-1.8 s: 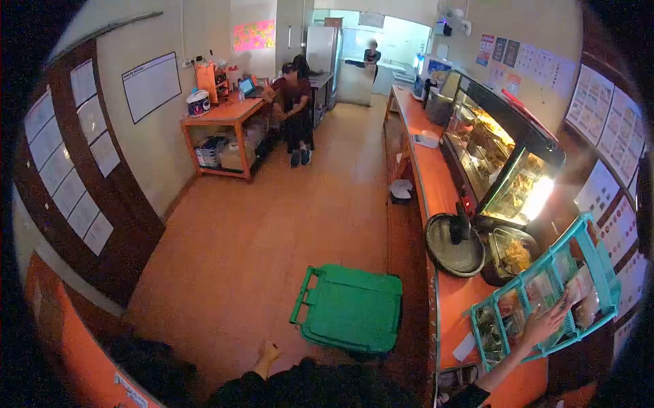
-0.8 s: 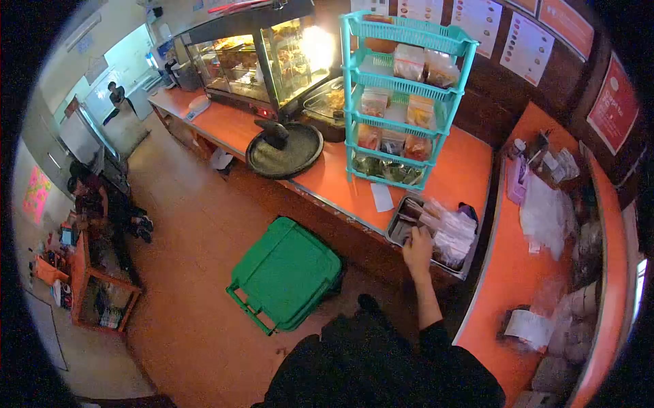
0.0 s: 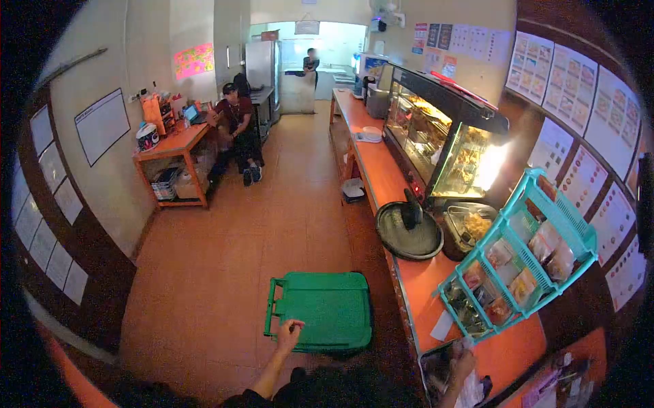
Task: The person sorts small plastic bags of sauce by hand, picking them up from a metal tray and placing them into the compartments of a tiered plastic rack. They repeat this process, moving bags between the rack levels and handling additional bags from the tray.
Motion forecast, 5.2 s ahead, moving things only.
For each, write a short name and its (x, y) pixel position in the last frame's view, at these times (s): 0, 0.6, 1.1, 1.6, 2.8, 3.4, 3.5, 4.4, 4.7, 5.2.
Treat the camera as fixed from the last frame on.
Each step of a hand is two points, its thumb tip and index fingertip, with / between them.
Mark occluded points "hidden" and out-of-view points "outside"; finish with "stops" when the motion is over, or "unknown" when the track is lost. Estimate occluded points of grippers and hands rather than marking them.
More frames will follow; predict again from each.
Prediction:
bunch of small brown sauce bags: hidden (455, 354) (390, 330) (354, 309) (375, 318) (381, 315) (385, 315) (394, 320) (407, 315) (404, 318)
small brown sauce bag: hidden hidden hidden (459, 351) (381, 315) hidden hidden hidden hidden hidden
left hand: (298, 325)/(302, 324) (413, 357)/(425, 335) (391, 333)/(400, 332) (356, 308)/(365, 301) (366, 299)/(387, 306) (378, 308)/(391, 305) (384, 309)/(398, 298) (402, 311)/(413, 305) (413, 308)/(423, 304) (410, 310)/(419, 302)
right hand: (456, 355)/(459, 355) (443, 358)/(447, 352) (465, 345)/(474, 339) (468, 346)/(468, 344) (388, 302)/(384, 300) (392, 306)/(404, 296) (392, 308)/(398, 302) (404, 314)/(403, 315) (409, 322)/(412, 322) (411, 318)/(415, 319)

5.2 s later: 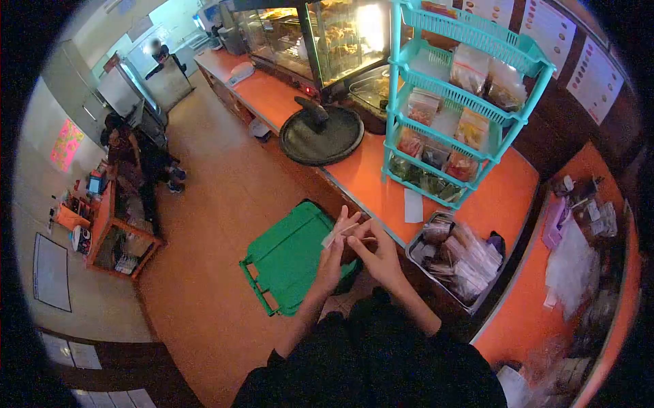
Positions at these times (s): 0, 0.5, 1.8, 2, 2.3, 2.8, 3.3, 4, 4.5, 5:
bunch of small brown sauce bags: (343, 243) (339, 245) (303, 251) (309, 275) (303, 265) (298, 278) (294, 284) (308, 285) stops
small brown sauce bag: hidden hidden hidden hidden hidden (442, 227) (442, 226) (311, 279) hidden hidden
left hand: (339, 234)/(351, 213) (326, 234)/(352, 218) (290, 241)/(301, 222) (295, 261)/(307, 246) (290, 255)/(302, 240) (283, 267)/(293, 253) (280, 273)/(290, 259) (306, 274)/(317, 262) (282, 278)/(305, 257) (299, 277)/(308, 261)
right hand: (351, 238)/(358, 235) (366, 225)/(362, 232) (421, 235)/(426, 230) (444, 234)/(455, 221) (446, 236)/(458, 225) (445, 233)/(450, 229) (441, 232)/(448, 221) (296, 272)/(299, 269) (299, 269)/(302, 266) (299, 269)/(303, 267)

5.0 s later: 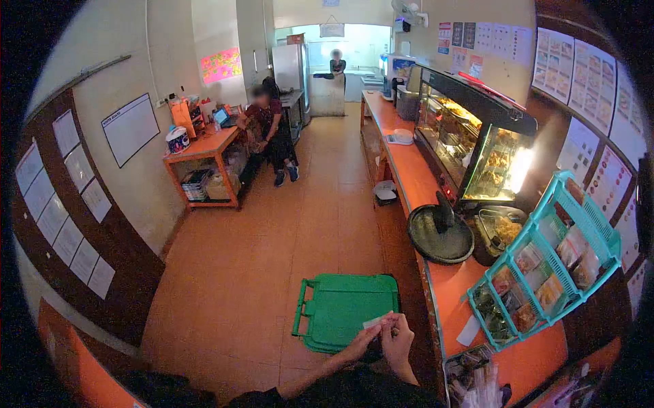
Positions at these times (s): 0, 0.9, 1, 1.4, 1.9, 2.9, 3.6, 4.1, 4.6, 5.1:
bunch of small brown sauce bags: (376, 336) (375, 335) (375, 335) (375, 335) (366, 329) (339, 315) (346, 308) (353, 312) (371, 319) (422, 326)
small brown sauce bag: hidden hidden hidden hidden hidden hidden hidden hidden (465, 370) (435, 341)
left hand: (379, 326)/(389, 319) (375, 326)/(388, 322) (376, 326)/(388, 323) (376, 325)/(388, 322) (366, 318)/(379, 303) (330, 300)/(345, 289) (341, 297)/(351, 289) (347, 298)/(359, 289) (367, 304)/(378, 297) (426, 316)/(439, 312)
right hand: (386, 320)/(389, 320) (386, 320)/(389, 320) (386, 320)/(389, 320) (385, 320)/(389, 320) (377, 324)/(386, 317) (429, 337)/(431, 333) (465, 366)/(472, 363) (472, 359)/(480, 351) (460, 374)/(462, 369) (446, 332)/(442, 331)

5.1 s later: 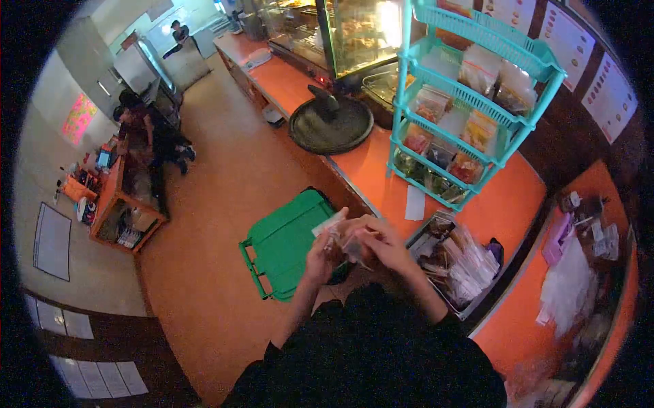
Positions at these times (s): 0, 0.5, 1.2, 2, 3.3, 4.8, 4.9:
bunch of small brown sauce bags: (331, 239) (326, 247) (296, 234) (293, 259) (283, 280) (269, 274) (271, 273)
small brown sauce bag: (356, 249) (331, 247) hidden hidden hidden hidden hidden
small brown sauce bag: hidden hidden hidden (444, 226) (287, 277) hidden hidden
left hand: (325, 228)/(343, 213) (312, 233)/(334, 227) (282, 221)/(298, 202) (282, 250)/(294, 236) (280, 266)/(293, 256) (254, 267)/(269, 248) (255, 266)/(270, 247)
right hand: (362, 233)/(358, 233) (330, 229)/(329, 226) (396, 231)/(401, 221) (449, 226)/(448, 213) (274, 260)/(275, 258) (430, 227)/(437, 225) (431, 228)/(438, 226)

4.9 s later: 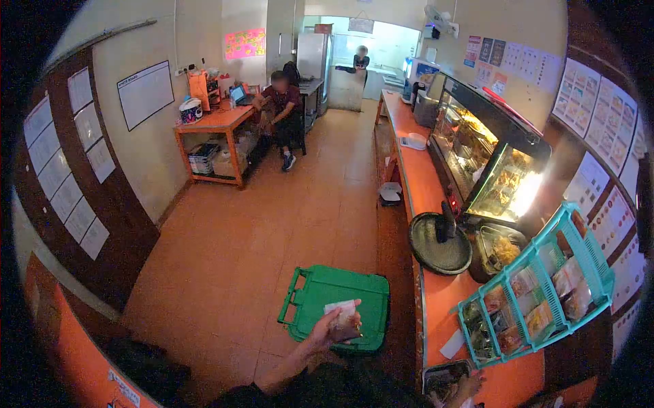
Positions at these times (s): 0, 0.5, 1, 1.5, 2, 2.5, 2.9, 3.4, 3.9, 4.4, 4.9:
bunch of small brown sauce bags: (343, 321) (356, 325) (360, 324) (356, 331) (361, 326) (369, 323) (372, 323) (373, 323) (374, 323) (378, 324) (379, 341)
small brown sauce bag: hidden (467, 377) (372, 348) (361, 332) hidden hidden hidden hidden hidden hidden hidden
left hand: (339, 308)/(357, 303) (352, 311)/(368, 306) (358, 316)/(370, 315) (353, 325)/(363, 322) (353, 310)/(374, 313) (371, 320)/(381, 311) (375, 319)/(384, 311) (374, 314)/(382, 310) (379, 318)/(387, 316) (373, 317)/(381, 318) (382, 334)/(396, 320)
right hand: (456, 368)/(461, 369) (468, 360)/(470, 360) (383, 335)/(386, 331) (368, 320)/(371, 317) (377, 313)/(380, 311) (387, 307)/(390, 305) (389, 308)/(391, 306) (387, 313)/(387, 305) (386, 313)/(387, 306) (387, 311)/(402, 292) (390, 336)/(395, 330)

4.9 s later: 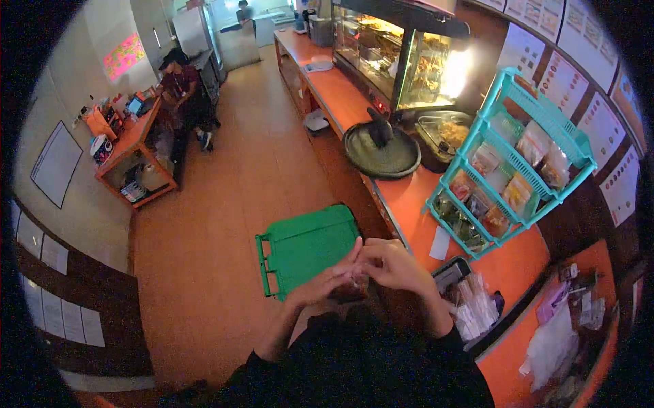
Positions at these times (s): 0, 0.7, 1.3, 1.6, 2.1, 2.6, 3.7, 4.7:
bunch of small brown sauce bags: (353, 280) (326, 274) (337, 278) (381, 259) (441, 235) (471, 219) (445, 215) (454, 219)
left hand: (352, 272)/(361, 250) (324, 266)/(326, 257) (334, 268)/(334, 266) (378, 252)/(376, 249) (445, 238)/(447, 223) (474, 244)/(477, 214) (447, 211)/(445, 201) (457, 204)/(454, 203)
right hand: (361, 271)/(363, 261) (341, 269)/(340, 259) (360, 281)/(356, 273) (392, 263)/(395, 252) (458, 242)/(459, 234) (488, 217)/(490, 206) (464, 213)/(465, 210) (465, 217)/(467, 211)

